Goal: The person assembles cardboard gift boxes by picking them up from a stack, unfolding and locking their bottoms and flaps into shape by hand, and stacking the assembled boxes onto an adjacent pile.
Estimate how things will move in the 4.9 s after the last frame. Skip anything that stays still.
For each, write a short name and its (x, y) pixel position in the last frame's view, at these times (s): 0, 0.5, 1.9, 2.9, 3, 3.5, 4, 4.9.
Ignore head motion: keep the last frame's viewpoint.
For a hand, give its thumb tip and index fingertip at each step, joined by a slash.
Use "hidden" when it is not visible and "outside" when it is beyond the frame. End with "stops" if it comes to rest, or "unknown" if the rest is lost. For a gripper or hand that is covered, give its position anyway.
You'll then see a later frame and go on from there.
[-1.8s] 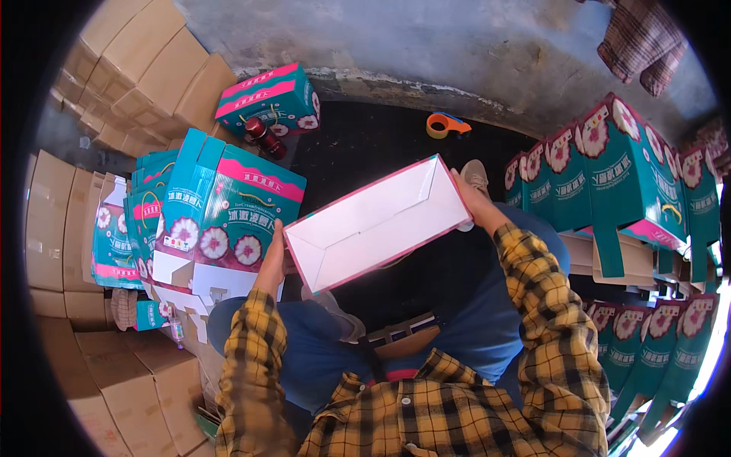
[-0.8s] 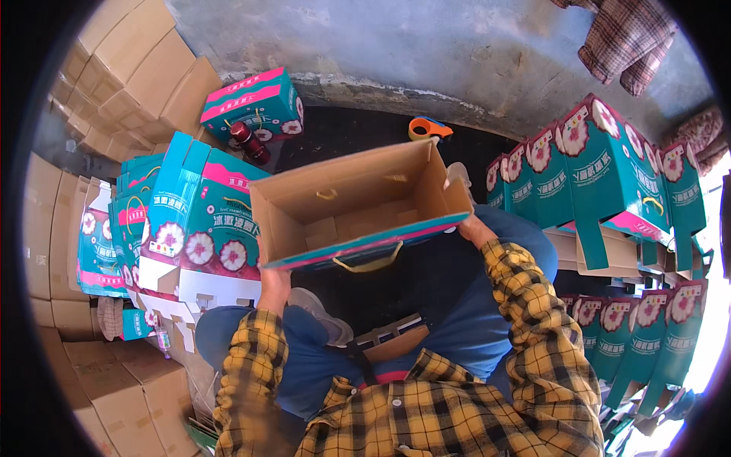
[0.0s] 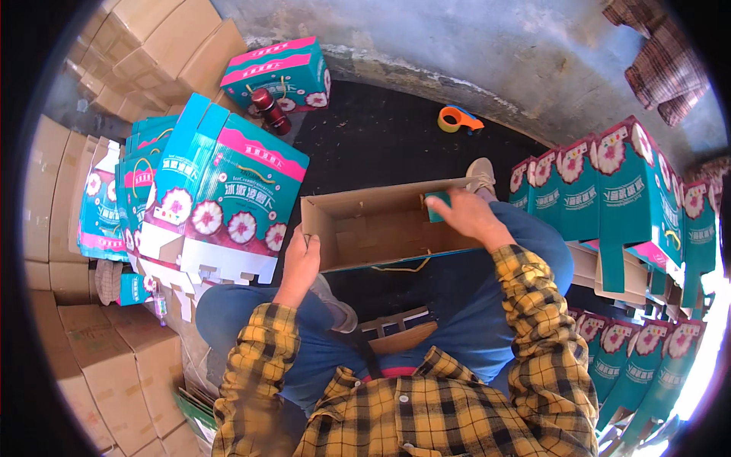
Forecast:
teal and pink gift box: (388, 225) (389, 230) (393, 235) (403, 237) (397, 236) (396, 230) (399, 229) (688, 217)
left hand: (315, 234)/(309, 218) (316, 240)/(304, 213) (315, 250)/(315, 231) (341, 257)/(325, 242) (342, 257)/(325, 242) (330, 247)/(333, 244) (341, 244)/(335, 248) (625, 253)/(641, 183)
right hand: (431, 196)/(450, 195) (458, 164)/(452, 181) (448, 217)/(455, 180) (466, 203)/(478, 190) (465, 215)/(470, 211) (467, 243)/(467, 222) (444, 218)/(447, 201) (682, 292)/(691, 278)

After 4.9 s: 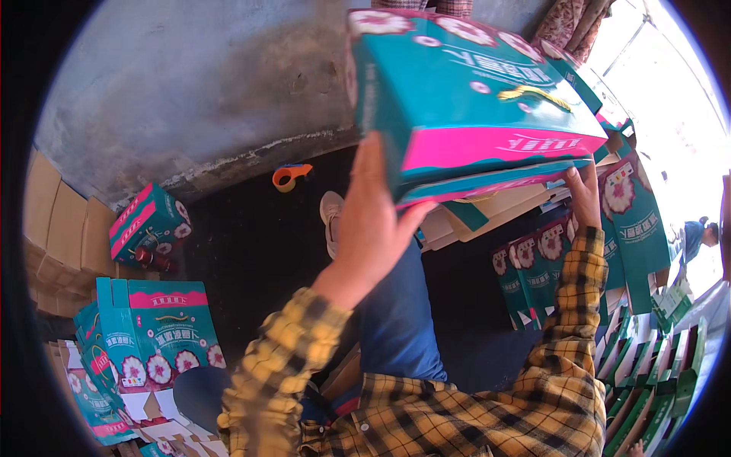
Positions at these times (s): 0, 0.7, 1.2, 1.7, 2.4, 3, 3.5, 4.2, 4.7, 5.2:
teal and pink gift box: (468, 103) (509, 93) (502, 93) (490, 86) (455, 74) stops
teal and pink gift box: (158, 340) (158, 340) (158, 340) (158, 340) (144, 362) (150, 340) (122, 305) (297, 277) (304, 286) (292, 275)
left hand: (423, 200)/(370, 134) (467, 166)/(453, 105) (297, 343)/(274, 300) (178, 384)/(169, 375) (157, 388)/(156, 386) (128, 372)/(122, 368) (103, 348)/(104, 343) (296, 376)/(304, 384) (284, 312)/(265, 287) (277, 357)/(266, 325)
right hand: (568, 161)/(573, 139) (571, 169)/(575, 158) (550, 186)/(568, 165) (527, 152)/(538, 137) (364, 297)/(357, 280) (340, 299)/(332, 285) (337, 303)/(331, 287) (307, 264)/(299, 261) (309, 266)/(302, 266) (294, 204)/(296, 203)

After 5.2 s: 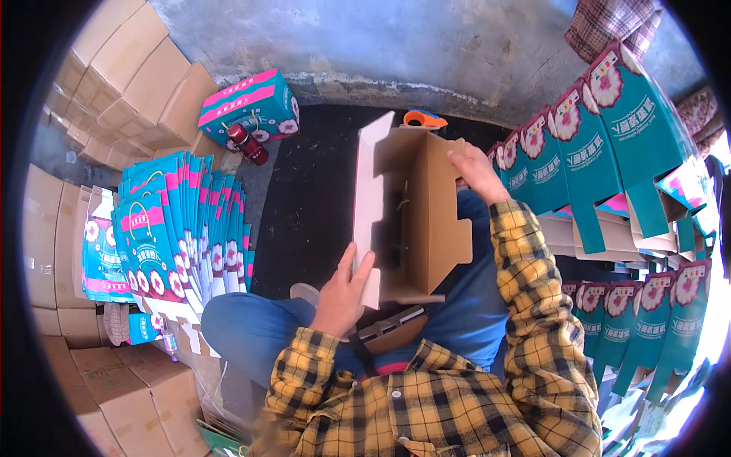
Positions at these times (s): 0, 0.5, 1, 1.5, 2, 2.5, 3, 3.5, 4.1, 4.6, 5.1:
teal and pink gift box: (411, 215) (410, 217) (406, 225) (413, 213) (379, 213) (359, 202) (361, 209) (367, 221) (345, 186) (368, 214) (379, 228)
left hand: (361, 287)/(373, 251) (371, 290)/(387, 254) (393, 310)/(393, 268) (425, 292)/(420, 266) (380, 287)/(379, 266) (353, 256)/(337, 230) (369, 267)/(352, 240) (283, 236)/(304, 241) (264, 229)/(274, 214) (286, 241)/(295, 231) (333, 244)/(321, 235)
right hand: (453, 151)/(450, 150) (430, 120)/(435, 116) (418, 162)/(427, 149) (426, 163)/(425, 144) (433, 160)/(441, 166) (404, 215)/(387, 183) (404, 217)/(392, 194) (442, 143)/(435, 166) (441, 147)/(423, 165) (445, 181)/(437, 186) (408, 185)/(425, 190)

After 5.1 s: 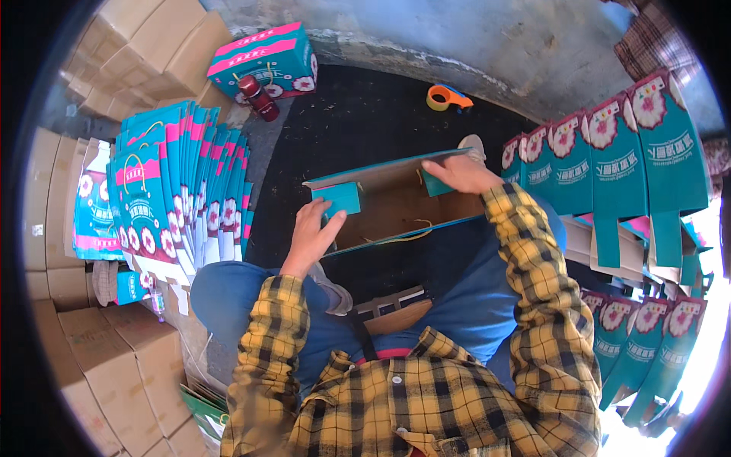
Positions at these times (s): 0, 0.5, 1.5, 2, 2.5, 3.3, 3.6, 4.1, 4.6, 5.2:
teal and pink gift box: (670, 149) (670, 149) (670, 149) (670, 149) (670, 149) (670, 149) (670, 149) (670, 149) (670, 149) (656, 218)
teal and pink gift box: (394, 202) (397, 209) (399, 211) (396, 211) (372, 206) (399, 157) (418, 144) (409, 165) (410, 166) (413, 170)
stack of assembled teal gift boxes: (594, 177) (594, 177) (594, 177) (594, 177) (594, 177) (594, 177) (594, 177) (594, 177) (594, 177) (600, 205)
left hand: (343, 214)/(330, 202) (322, 217)/(323, 210) (346, 226)/(326, 214) (341, 227)/(323, 213) (320, 211)/(327, 217) (327, 207)/(320, 189) (329, 188)/(321, 170) (356, 184)/(334, 182) (353, 179)/(338, 154) (356, 195)/(352, 160)
right hand: (432, 162)/(447, 169) (453, 162)/(462, 163) (432, 199)/(423, 158) (459, 202)/(464, 192) (441, 192)/(457, 170) (474, 167)/(490, 128) (496, 149)/(514, 108) (464, 182)/(468, 173) (550, 268)/(537, 265) (560, 238)/(553, 230)

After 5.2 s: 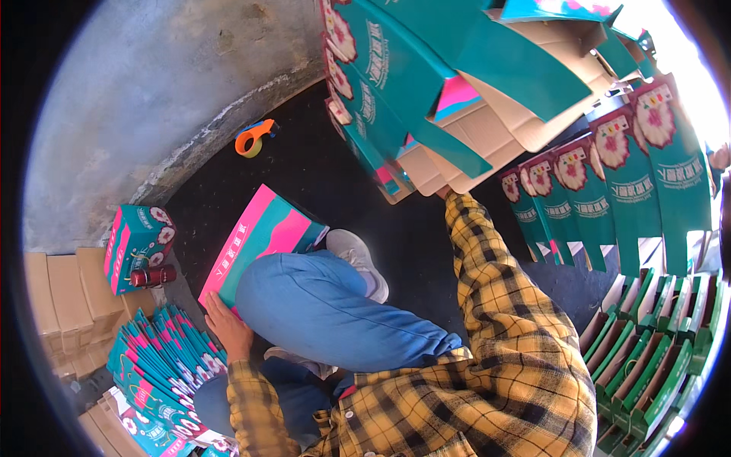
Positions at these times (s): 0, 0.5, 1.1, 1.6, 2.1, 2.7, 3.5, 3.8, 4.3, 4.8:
teal and pink gift box: (503, 40) outside (458, 13) (644, 257) (639, 255) (655, 291) (655, 268) (673, 259) (667, 249) (653, 265)
teal and pink gift box: (257, 242) (256, 248) (258, 240) (250, 237) (243, 241) (248, 243) (243, 248) (247, 245) (248, 241) (244, 267)
stack of assembled teal gift boxes: (417, 103) (423, 96) (420, 137) (529, 272) (534, 263) (545, 275) (564, 258) (588, 248) (585, 234) (567, 244)
left hand: (239, 305)/(211, 288) (251, 301)/(219, 282) (252, 299)/(217, 278) (260, 301)/(217, 278) (259, 301)/(216, 279) (263, 296)/(220, 275) (255, 304)/(214, 281) (257, 305)/(215, 283) (248, 306)/(217, 288) (228, 307)/(223, 304)
right hand: (448, 146)/(436, 144) (440, 152)/(430, 150) (442, 193)/(435, 189) (454, 319)/(450, 317) (463, 322)/(456, 320) (435, 273)/(444, 268) (459, 264)/(465, 259) (486, 250)/(487, 249) (506, 226)/(506, 229) (425, 220)/(423, 210)

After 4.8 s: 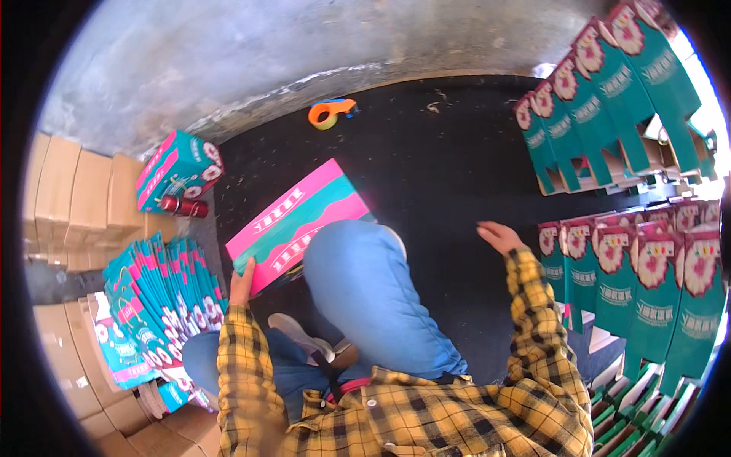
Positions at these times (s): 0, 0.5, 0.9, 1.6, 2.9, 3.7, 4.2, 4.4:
teal and pink gift box: (297, 223) (368, 173) (467, 172) (486, 182) (494, 116) stops
flat teal and pink gift box: (146, 326) (146, 326) (146, 326) (146, 326) (146, 341) (142, 362) (100, 275) (153, 224)
left hand: (267, 250)/(262, 249) (317, 222)/(309, 211) (414, 223)/(399, 191) (366, 239)/(365, 220) (182, 347)/(184, 340) (168, 374)/(170, 366) (128, 338)/(125, 331) (143, 303)/(141, 291)
right hand: (495, 230)/(495, 223) (430, 140)/(435, 126) (527, 187)/(529, 186) (483, 190)/(475, 199) (287, 143)/(296, 133) (276, 196)/(284, 198) (298, 200)/(297, 195) (298, 162)/(292, 142)

